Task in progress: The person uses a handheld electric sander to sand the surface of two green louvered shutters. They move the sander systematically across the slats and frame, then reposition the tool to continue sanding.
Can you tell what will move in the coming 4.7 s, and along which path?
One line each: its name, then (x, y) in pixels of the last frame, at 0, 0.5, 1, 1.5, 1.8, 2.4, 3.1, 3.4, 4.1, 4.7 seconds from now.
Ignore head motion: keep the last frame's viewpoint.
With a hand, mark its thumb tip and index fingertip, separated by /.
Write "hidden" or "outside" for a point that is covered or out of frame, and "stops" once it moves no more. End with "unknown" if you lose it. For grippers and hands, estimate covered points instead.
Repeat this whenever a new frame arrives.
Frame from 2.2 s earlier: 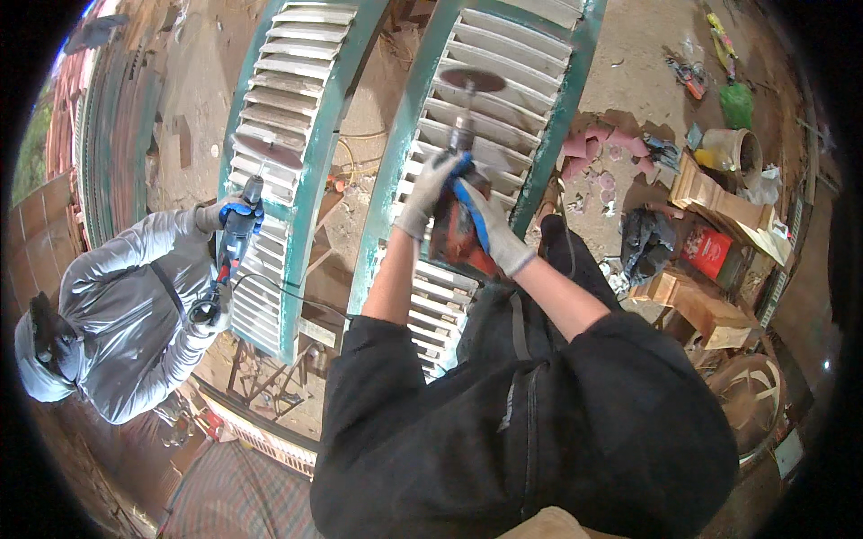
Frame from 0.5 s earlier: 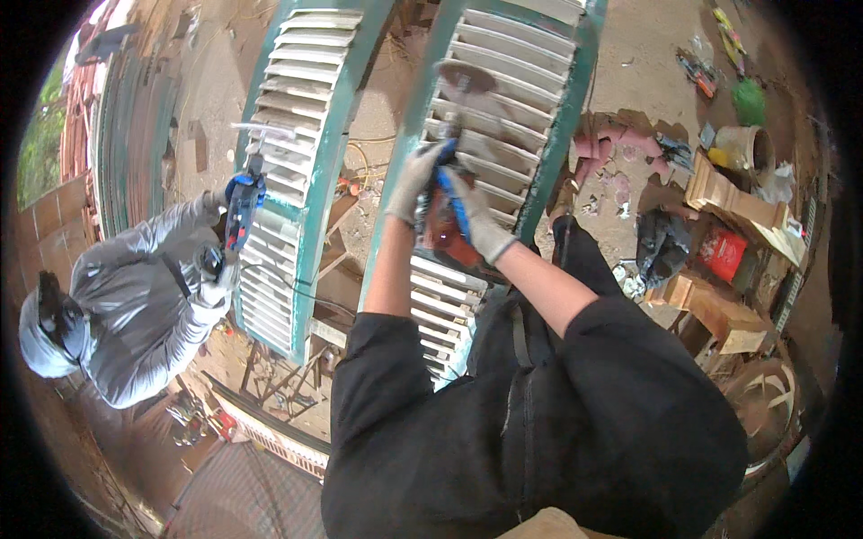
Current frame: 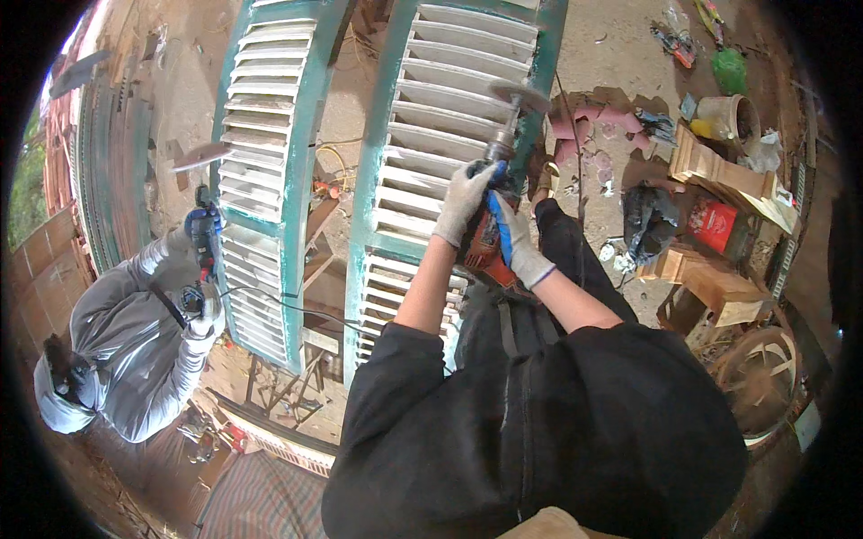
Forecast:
red electric drill with sanding disc: (488, 218) (481, 232) (522, 228) (547, 223) (475, 216) (554, 229) (716, 119) (718, 20) hidden hidden
black power cord: (580, 182) (580, 182) (580, 182) (580, 182) (580, 182) (580, 182) (716, 118) (777, 59) hidden outside
left hand: (491, 166)/(492, 169) (476, 179)/(484, 181) (526, 176)/(524, 180) (551, 178)/(549, 181) (464, 154)/(473, 160) (521, 177)/(556, 179) (710, 82)/(705, 79) outside unknown
right hand: (490, 194)/(483, 196) (478, 206)/(472, 212) (529, 200)/(517, 202) (555, 210)/(544, 204) (471, 185)/(464, 192) (555, 224)/(538, 209) (731, 81)/(727, 83) unknown

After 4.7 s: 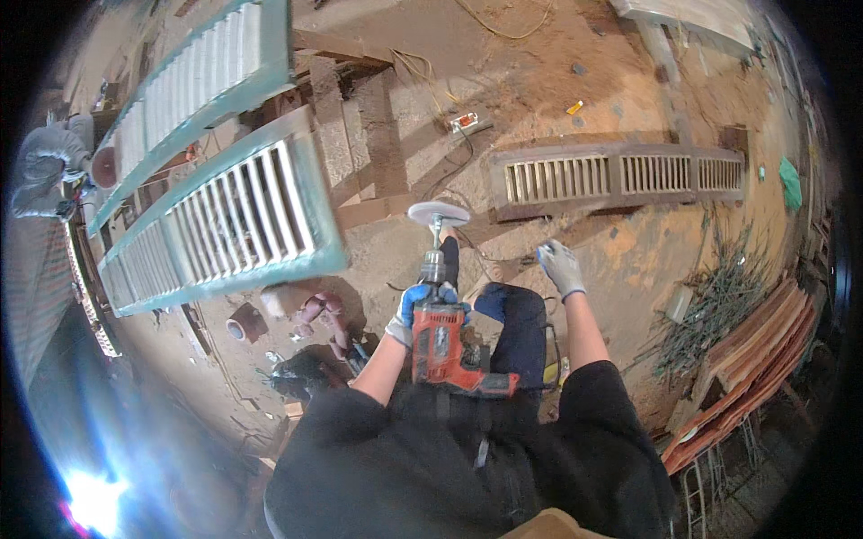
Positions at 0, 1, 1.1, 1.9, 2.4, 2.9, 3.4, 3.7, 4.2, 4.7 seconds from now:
red electric drill with sanding disc: (437, 334) (436, 247) (437, 247) (437, 253) (441, 273) (280, 185) (261, 116) (285, 114) (324, 288) (379, 467)
black power cord: (529, 259) (428, 188) (428, 185) (440, 173) (492, 105) outside outside outside outside (264, 61)
left hand: (423, 287)/(448, 288) (416, 237)/(428, 244) (417, 237)/(429, 244) (417, 239)/(434, 249) (410, 251)/(434, 258) (221, 181)/(249, 169) (201, 194)/(215, 169) (221, 218)/(232, 185) (298, 399)/(283, 352) (354, 492)/(346, 477)
right hand: (540, 250)/(547, 246) (452, 131)/(454, 131) (454, 133)/(456, 133) (466, 141)/(473, 138) (502, 111)/(499, 114) outside outside outside unknown

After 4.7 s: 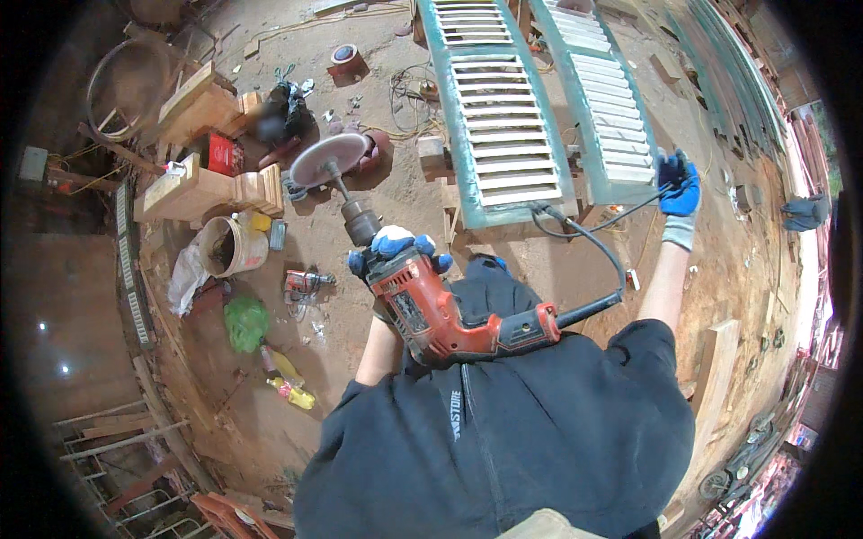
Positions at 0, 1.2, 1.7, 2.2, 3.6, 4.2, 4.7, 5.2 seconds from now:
red electric drill with sanding disc: (409, 294) (257, 111) (376, 56) (499, 74) (503, 56) (486, 55) (474, 53) (511, 109)
black power cord: (623, 216) (408, 109) (430, 2) outside stops
left hand: (352, 259)/(375, 254) (245, 87)/(258, 85) (371, 21)/(386, 24) (498, 53)/(500, 59) (507, 39)/(509, 46) (488, 47)/(492, 51) (477, 42)/(479, 47) (512, 90)/(515, 97)
right hand: (691, 165)/(680, 151) (499, 140)/(496, 134) (441, 78)/(439, 76) (555, 78)/(551, 83) (561, 59)/(551, 60) (538, 47)/(532, 50) (528, 46)/(523, 49) (570, 110)/(564, 113)

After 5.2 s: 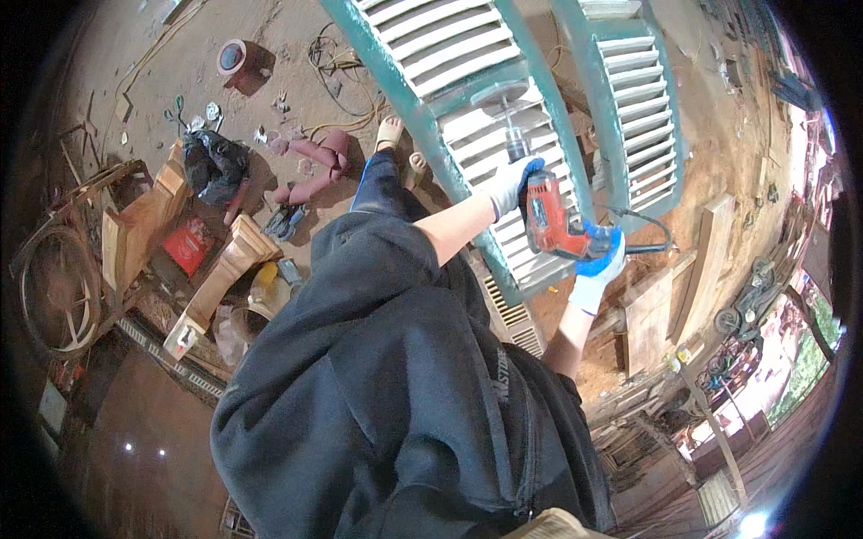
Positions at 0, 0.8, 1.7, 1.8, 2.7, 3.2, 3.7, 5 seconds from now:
red electric drill with sanding disc: (542, 208) (536, 235) (500, 153) (497, 151) (501, 130) (518, 117) (518, 104) (464, 87)
left hand: (535, 158)/(537, 163) (530, 187)/(532, 192) (485, 99)/(491, 105) (483, 99)/(488, 104) (474, 77)/(480, 82) (497, 64)/(500, 69) (495, 56)/(499, 58) (445, 40)/(450, 46)
right hand: (616, 227)/(608, 228) (609, 257)/(602, 258) (586, 160)/(576, 164) (582, 161)/(573, 164) (582, 129)/(577, 133) (607, 126)/(596, 128) (596, 122)/(587, 126) (553, 81)/(546, 84)

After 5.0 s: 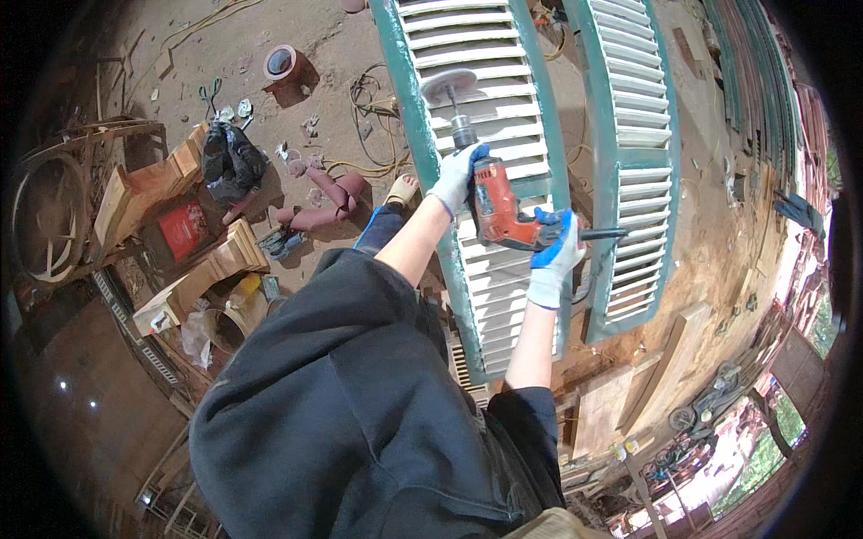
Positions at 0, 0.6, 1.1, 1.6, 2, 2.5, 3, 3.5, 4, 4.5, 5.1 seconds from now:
red electric drill with sanding disc: (491, 197) (533, 191) (516, 212) (487, 175) (481, 176) (501, 194) (522, 174) (500, 173) (487, 147) (483, 149) (478, 159)
left hand: (487, 142)/(489, 148) (534, 139)/(536, 144) (508, 155)/(508, 158) (482, 118)/(484, 125) (470, 118)/(478, 127) (483, 139)/(484, 143) (519, 126)/(520, 130) (489, 120)/(489, 126) (482, 94)/(491, 105) (466, 102)/(472, 111) (470, 105)/(470, 112)
right hand: (569, 216)/(562, 217) (603, 218)/(595, 220) (589, 236)/(583, 238) (569, 187)/(566, 188) (561, 194)/(557, 197) (575, 209)/(570, 211) (590, 203)/(586, 206) (577, 187)/(575, 189) (573, 157)/(569, 160) (569, 158)/(564, 160) (564, 169)/(558, 172)

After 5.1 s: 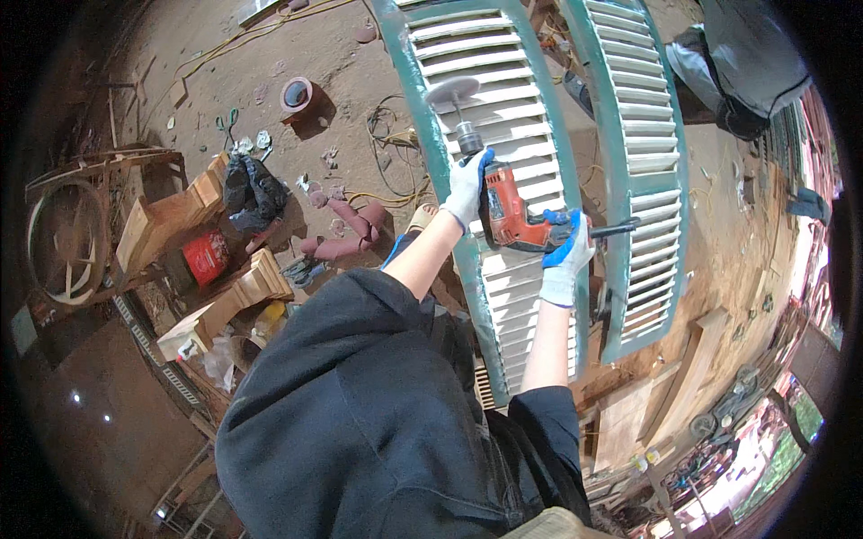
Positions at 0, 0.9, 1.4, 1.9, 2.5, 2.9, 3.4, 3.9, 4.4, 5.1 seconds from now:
red electric drill with sanding disc: (500, 202) (491, 207) (543, 195) (502, 176) (547, 168) (514, 172) (518, 173) (510, 178) (491, 153) (502, 148)
left hand: (490, 148)/(491, 154) (478, 156)/(474, 161) (545, 142)/(539, 148) (495, 131)/(496, 135) (543, 120)/(543, 126) (506, 124)/(506, 131) (513, 125)/(513, 130) (507, 127)/(508, 136) (485, 105)/(487, 113) (497, 101)/(496, 111)
right hand: (579, 209)/(574, 211) (564, 224)/(560, 225) (614, 222)/(610, 223) (577, 193)/(574, 195) (616, 181)/(611, 183) (586, 178)/(583, 182) (591, 188)/(587, 190) (588, 195)/(584, 198) (571, 158)/(569, 163) (578, 163)/(573, 165)

